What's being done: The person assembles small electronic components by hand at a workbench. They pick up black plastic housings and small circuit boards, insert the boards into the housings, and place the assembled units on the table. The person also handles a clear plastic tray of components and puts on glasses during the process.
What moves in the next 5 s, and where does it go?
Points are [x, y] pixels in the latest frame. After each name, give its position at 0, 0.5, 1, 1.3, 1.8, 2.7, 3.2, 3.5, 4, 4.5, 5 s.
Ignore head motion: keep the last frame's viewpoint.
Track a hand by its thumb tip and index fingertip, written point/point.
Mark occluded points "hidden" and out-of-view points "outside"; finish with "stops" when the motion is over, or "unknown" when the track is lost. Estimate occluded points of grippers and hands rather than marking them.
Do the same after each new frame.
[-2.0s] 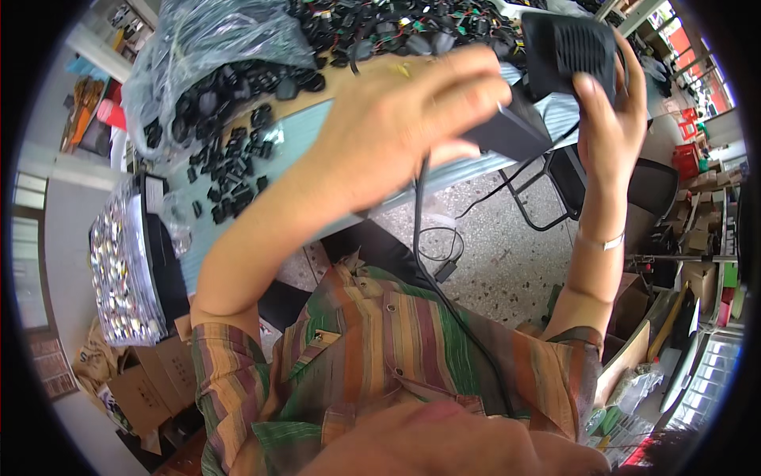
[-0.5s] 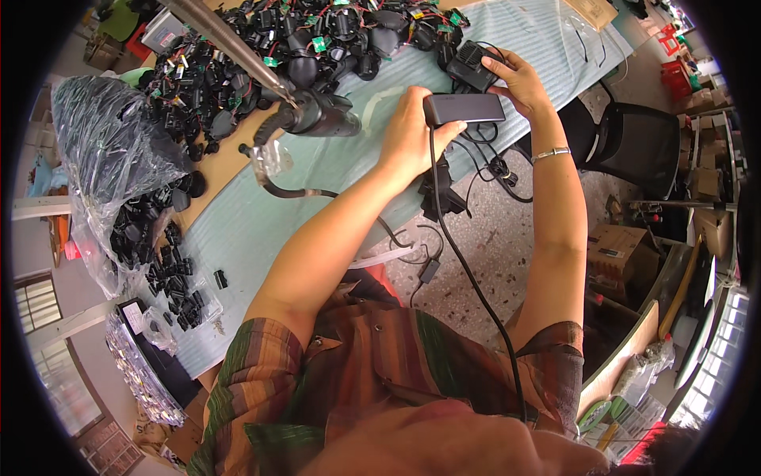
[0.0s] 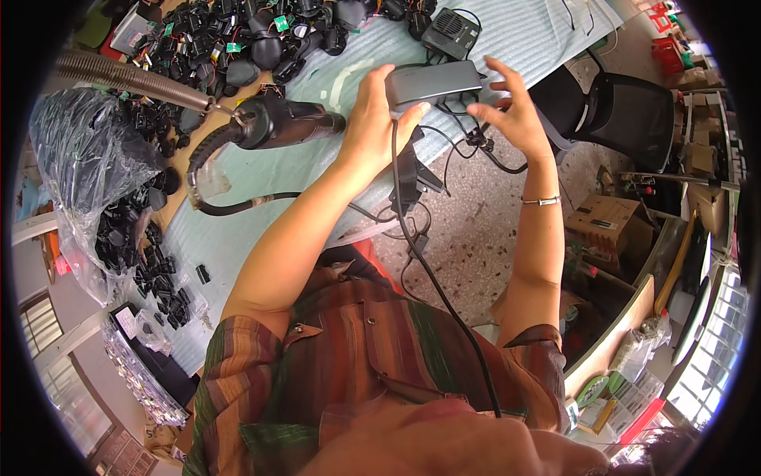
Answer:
gray power bank: [434, 83] [436, 81] [391, 75] [365, 69] [383, 72] [368, 100] [368, 86] [370, 82] [353, 83] stops
bundled black cable: [478, 139] [492, 135] [476, 65] [482, 67] [467, 70] [467, 70] [467, 70] [467, 70] [467, 70] [489, 40] [470, 85]
black strap with clip: [411, 174] [411, 174] [411, 174] [411, 174] [392, 175] [420, 128] hidden hidden hidden hidden hidden
black electric screwdriver: [285, 121] [281, 136] [257, 183] [260, 160] [277, 142] [297, 231] stops
left hand: [423, 108]/[389, 67] [416, 104]/[403, 65] [384, 106]/[354, 81] [366, 90]/[331, 78] [380, 95]/[347, 84] [391, 208]/[359, 153] [346, 202]/[345, 174] [368, 233]/[354, 229] [405, 317]/[403, 313] [416, 354]/[422, 352] [544, 395]/[549, 374]
right hand: [473, 107]/[487, 66] [504, 147]/[502, 123] [489, 67]/[471, 43] [481, 68]/[484, 55] [426, 178]/[453, 151] [474, 136]/[484, 89] [371, 112]/[397, 65] [382, 106]/[402, 52] [359, 95]/[376, 62] [479, 13]/[488, 10] [466, 62]/[485, 43]

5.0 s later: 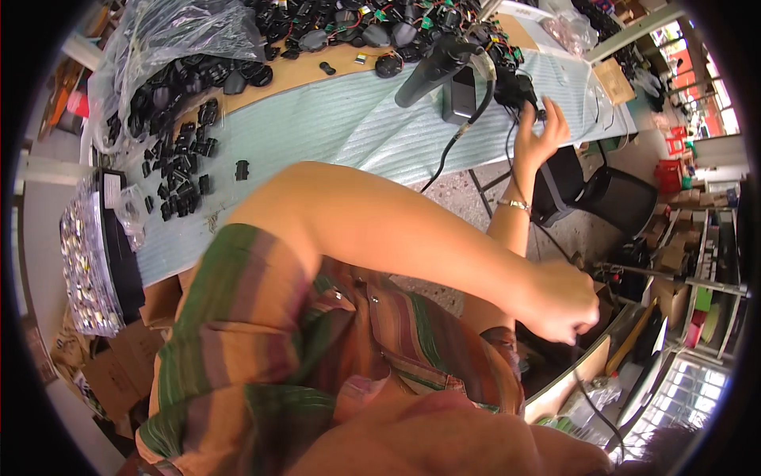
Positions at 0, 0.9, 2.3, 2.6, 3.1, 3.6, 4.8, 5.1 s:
black electric screwdriver: [433, 71] [433, 71] [433, 71] [433, 71] [433, 71] [460, 109] [381, 88] [381, 88]
left hand: [559, 343]/[560, 327] [530, 391]/[532, 387] [279, 283]/[285, 279] [266, 290]/[271, 287] [273, 297]/[275, 296] [299, 277]/[299, 278] [260, 318]/[256, 315] [254, 272]/[254, 264]
right hand: [531, 106]/[548, 99] [583, 273]/[593, 266] [341, 242]/[338, 228] [336, 242]/[332, 230] [400, 229]/[398, 221] [477, 140]/[496, 128] [505, 150]/[511, 146] [449, 177]/[451, 181]

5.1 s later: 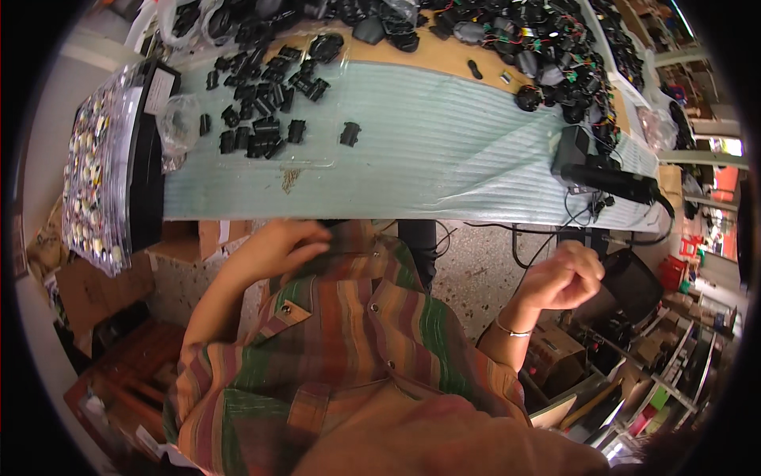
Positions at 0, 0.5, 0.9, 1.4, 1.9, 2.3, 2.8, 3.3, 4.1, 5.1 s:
clear plastic compartment tray: [99, 167] [99, 167] [99, 167] [99, 167] [117, 176] [132, 154] [116, 161] [105, 162] [113, 164] [107, 183]
left hand: [320, 247]/[321, 237] [356, 160]/[361, 128] [365, 161]/[359, 121] [352, 138]/[345, 94] [75, 236]/[70, 246] [69, 233]/[76, 229] [71, 230]/[75, 232] [64, 228]/[70, 237] [61, 213]/[62, 230] [35, 254]/[42, 261]
right hand: [569, 252]/[571, 257] [452, 174]/[451, 165] [456, 170]/[453, 163] [355, 118]/[353, 96] [323, 107]/[316, 97] [218, 82]/[208, 71] [128, 106]/[144, 77] [107, 133]/[127, 82] [118, 137]/[125, 113] [124, 54]/[122, 40]

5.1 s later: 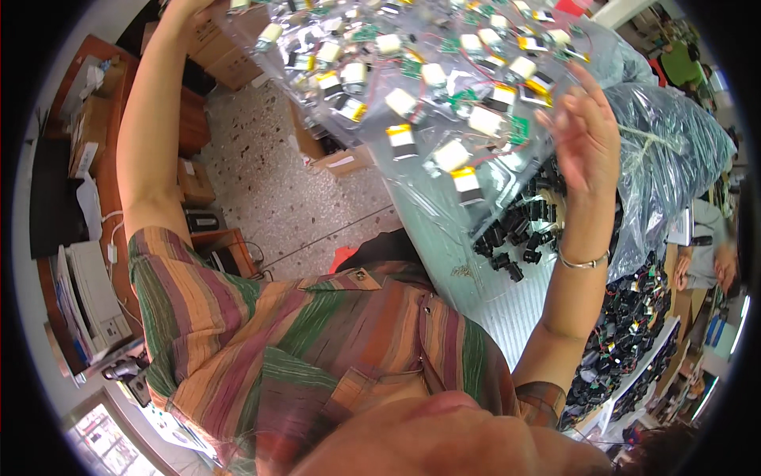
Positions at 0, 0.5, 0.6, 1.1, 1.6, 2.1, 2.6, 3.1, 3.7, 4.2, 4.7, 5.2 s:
clear plastic compartment tray: [410, 83] [438, 102] [440, 102] [440, 133] [470, 128] [521, 124] [529, 121] [532, 119] [553, 98] [595, 106] [617, 121] [644, 142]
green circuit board with battery and motor: hidden hidden hidden hidden [351, 140] [402, 110] [450, 87] [437, 96] [443, 97] [431, 88] [470, 108] [467, 128]
left hand: outside [278, 20]/[280, 29] [287, 35]/[290, 41] [293, 52]/[311, 50] [316, 73]/[328, 53] [417, 75]/[418, 53] [450, 87]/[447, 70] [433, 95]/[437, 79] [437, 96]/[440, 76] [439, 88]/[430, 59] [455, 90]/[459, 60] [471, 104]/[484, 79]
right hand: [570, 98]/[567, 65] [588, 148]/[588, 109] [587, 151]/[587, 115] [573, 136]/[577, 109] [602, 142]/[615, 117] [642, 141]/[657, 127] [630, 138]/[645, 123] [647, 144]/[666, 138] [657, 140]/[678, 138] [699, 166]/[715, 166] [720, 211]/[734, 213] [728, 265]/[736, 265]

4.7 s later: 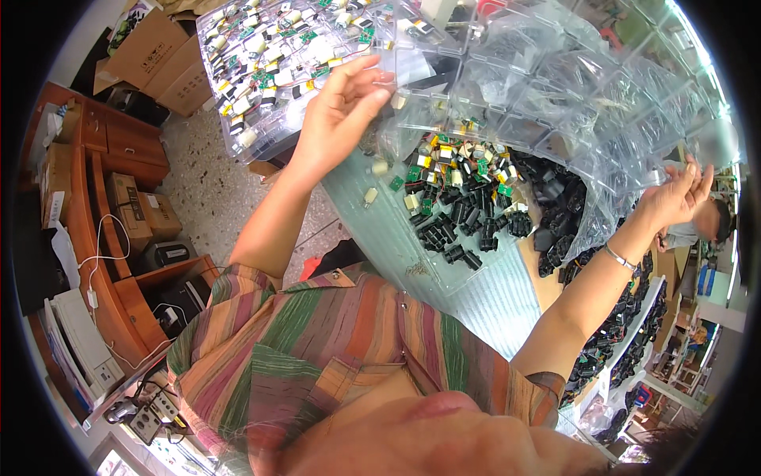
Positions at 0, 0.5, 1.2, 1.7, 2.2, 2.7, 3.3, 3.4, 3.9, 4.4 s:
clear plastic compartment tray: [553, 89] [595, 107] [619, 204] [638, 232] [633, 351] outside outside outside [469, 475] [483, 449]
green circuit board with battery and motor: [392, 105] [395, 125] [394, 110] [464, 141] hidden hidden hidden hidden hidden hidden
left hand: [372, 90]/[374, 58] [394, 100]/[404, 72] [383, 89]/[380, 83] [455, 148]/[456, 139] [496, 142]/[505, 122] [595, 231]/[607, 232] [565, 360]/[576, 348] [556, 348]/[565, 338] [533, 294]/[540, 283] [524, 290]/[530, 280]
right hand: [690, 166]/[706, 166] [707, 220]/[716, 218] [646, 316]/[654, 313] [645, 346]/[655, 343] [616, 398]/[635, 393] outside outside outside [448, 469]/outside [479, 450]/[476, 452]

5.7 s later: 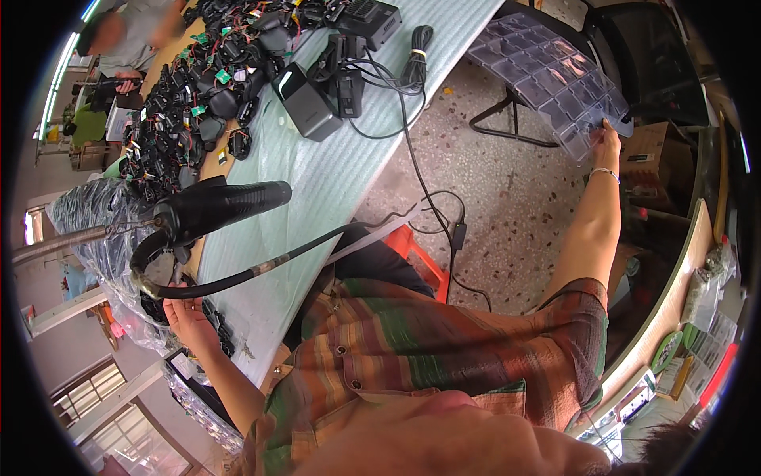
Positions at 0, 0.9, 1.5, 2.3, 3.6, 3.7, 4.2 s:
clear plastic compartment tray: [549, 79] [572, 98] [538, 74] [318, 273] hidden hidden hidden
left hand: [172, 296]/[173, 284] [180, 284]/[182, 273] [182, 310]/[182, 299] [216, 339]/[204, 338] [235, 381]/[227, 383] [233, 379]/[226, 382] [218, 379]/[216, 377]
right hand: [602, 117]/[603, 124] [604, 136]/[610, 144] [498, 82]/[500, 81] [302, 286]/[297, 285] [228, 367]/[226, 364] [222, 369]/[220, 366] [199, 360]/[198, 357]

